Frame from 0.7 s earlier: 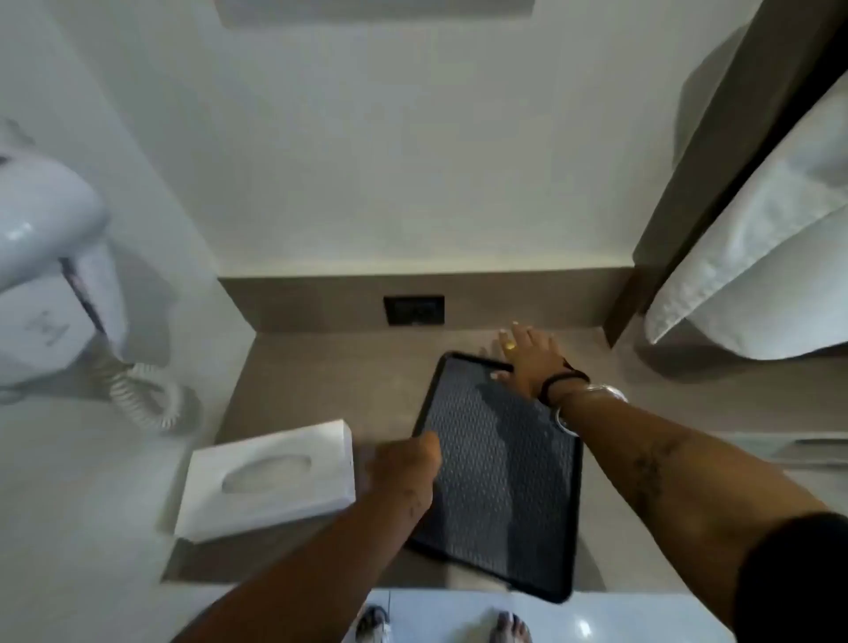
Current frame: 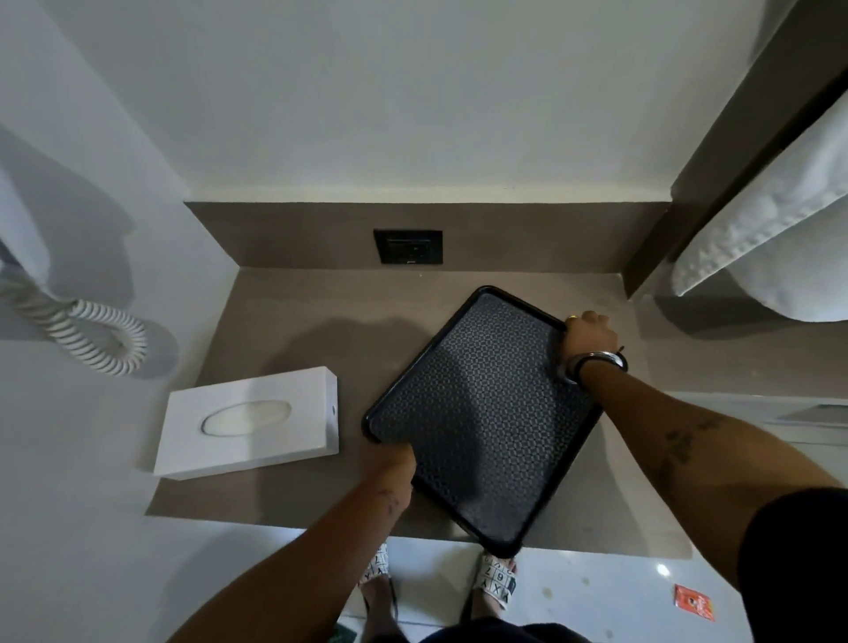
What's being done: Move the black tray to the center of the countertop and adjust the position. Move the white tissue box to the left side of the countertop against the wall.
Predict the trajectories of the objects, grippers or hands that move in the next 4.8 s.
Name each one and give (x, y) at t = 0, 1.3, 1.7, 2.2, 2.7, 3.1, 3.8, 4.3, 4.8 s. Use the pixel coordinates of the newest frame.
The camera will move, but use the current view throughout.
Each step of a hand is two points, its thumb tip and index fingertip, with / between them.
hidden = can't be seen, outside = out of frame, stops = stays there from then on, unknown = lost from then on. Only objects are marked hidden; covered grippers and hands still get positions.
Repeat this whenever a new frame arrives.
black textured tray: (486, 415) (461, 381) (466, 381) (464, 347) (463, 335) stops
white tissue box: (248, 422) (248, 422) (248, 422) (248, 422) (248, 422) (248, 422) (245, 406) (244, 327) (239, 321)
left hand: (397, 443)/(395, 450) (427, 408)/(401, 366) (437, 473)/(416, 425) (436, 425)/(414, 383) (436, 409)/(415, 370) (364, 392)/(340, 330) (261, 450)/(254, 359) (289, 329)/(218, 300) (289, 319)/(229, 292)
right hand: (571, 344)/(574, 331) (508, 425)/(542, 397) (463, 467)/(499, 427) (461, 424)/(495, 387) (463, 406)/(497, 369) (385, 485)/(396, 434) (357, 494)/(374, 440) stops

